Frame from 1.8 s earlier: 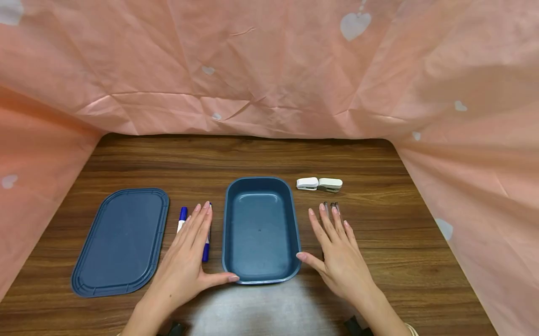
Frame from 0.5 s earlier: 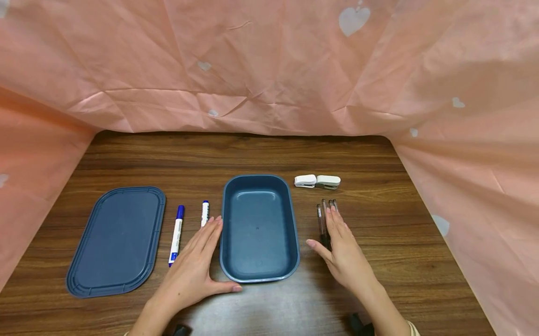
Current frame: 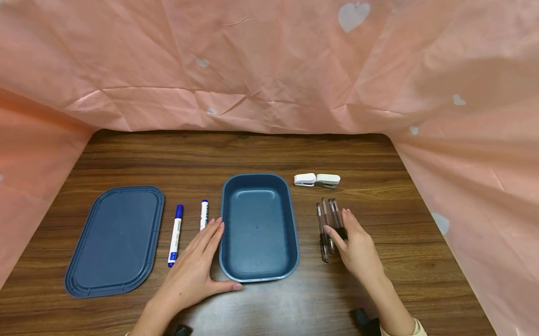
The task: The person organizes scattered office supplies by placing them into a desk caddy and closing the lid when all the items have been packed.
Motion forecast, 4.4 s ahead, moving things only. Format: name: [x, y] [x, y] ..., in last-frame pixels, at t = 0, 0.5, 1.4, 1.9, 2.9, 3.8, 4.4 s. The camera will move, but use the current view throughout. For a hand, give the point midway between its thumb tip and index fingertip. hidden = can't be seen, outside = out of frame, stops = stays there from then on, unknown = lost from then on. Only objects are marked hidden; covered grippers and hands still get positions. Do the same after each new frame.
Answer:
clear pen with black grip: [341, 225] [341, 225] [342, 226] [343, 226] [314, 192] [249, 221] [236, 235]
right hand: [340, 219] [355, 211] [350, 231] [351, 231] [317, 200] [253, 227] [240, 241]

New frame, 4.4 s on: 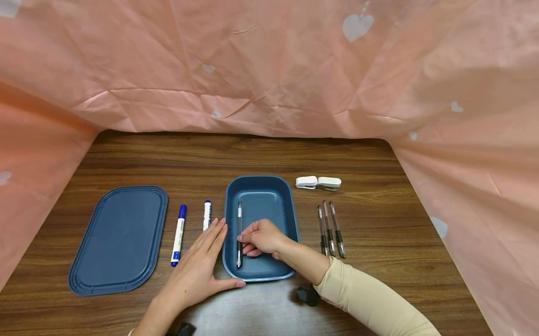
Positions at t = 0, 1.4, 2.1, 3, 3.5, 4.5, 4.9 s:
right hand: [242, 241] [242, 245] [243, 240] [267, 211] [293, 190] [343, 196] [347, 208]

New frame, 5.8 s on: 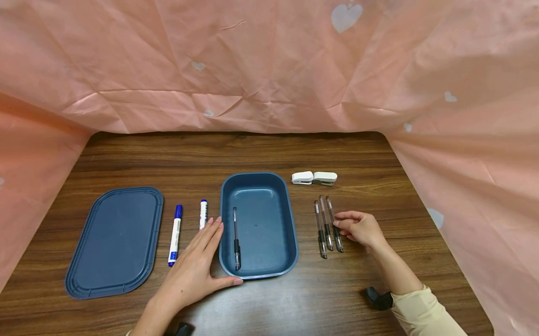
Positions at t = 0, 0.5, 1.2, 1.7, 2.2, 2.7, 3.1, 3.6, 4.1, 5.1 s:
clear pen with black grip: [334, 224] [334, 224] [335, 223] [337, 222] [318, 202] [283, 200] [254, 220] [245, 237] [245, 242] [245, 242]
right hand: [339, 219] [338, 221] [338, 222] [339, 220] [322, 203] [286, 202] [257, 222] [248, 238] stops

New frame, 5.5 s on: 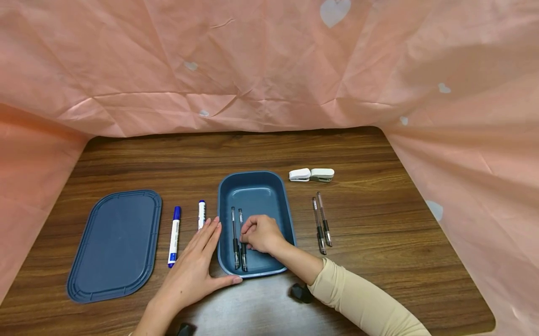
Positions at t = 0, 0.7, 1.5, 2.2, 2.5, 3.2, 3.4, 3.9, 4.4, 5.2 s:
clear pen with black grip: [324, 219] [324, 219] [324, 219] [324, 219] [324, 219] [324, 219] [324, 219] [324, 219] [325, 220] [317, 195]
right hand: [245, 238] [243, 235] [263, 196] [320, 159] [332, 168] [334, 198] [332, 205] [328, 211] [327, 215] [320, 190]

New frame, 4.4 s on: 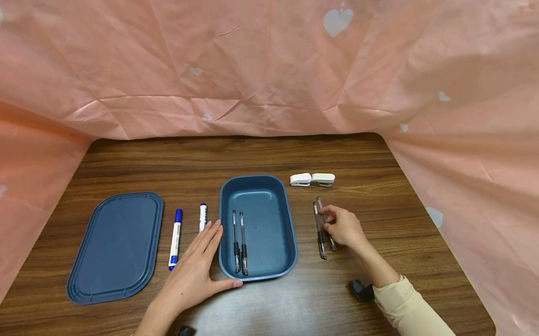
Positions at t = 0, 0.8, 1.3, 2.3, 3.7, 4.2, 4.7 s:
clear pen with black grip: [326, 224] [318, 199] [291, 194] [255, 227] [251, 243] stops
right hand: [328, 219] [320, 194] [293, 190] [257, 222] [253, 239] [251, 233] [251, 229]

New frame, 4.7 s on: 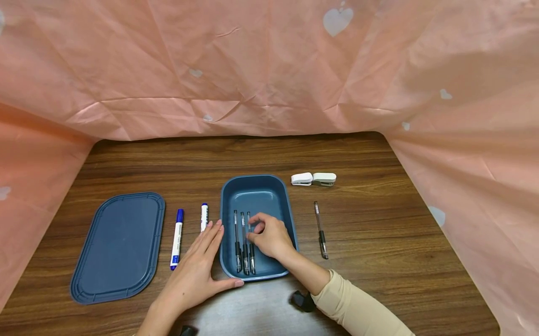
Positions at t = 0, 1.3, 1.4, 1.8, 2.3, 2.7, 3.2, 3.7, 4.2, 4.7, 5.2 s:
right hand: [252, 229] [257, 205] [260, 199] [286, 177] [315, 178] [323, 193] [326, 209] [323, 218] [322, 220] [322, 223] [320, 214]

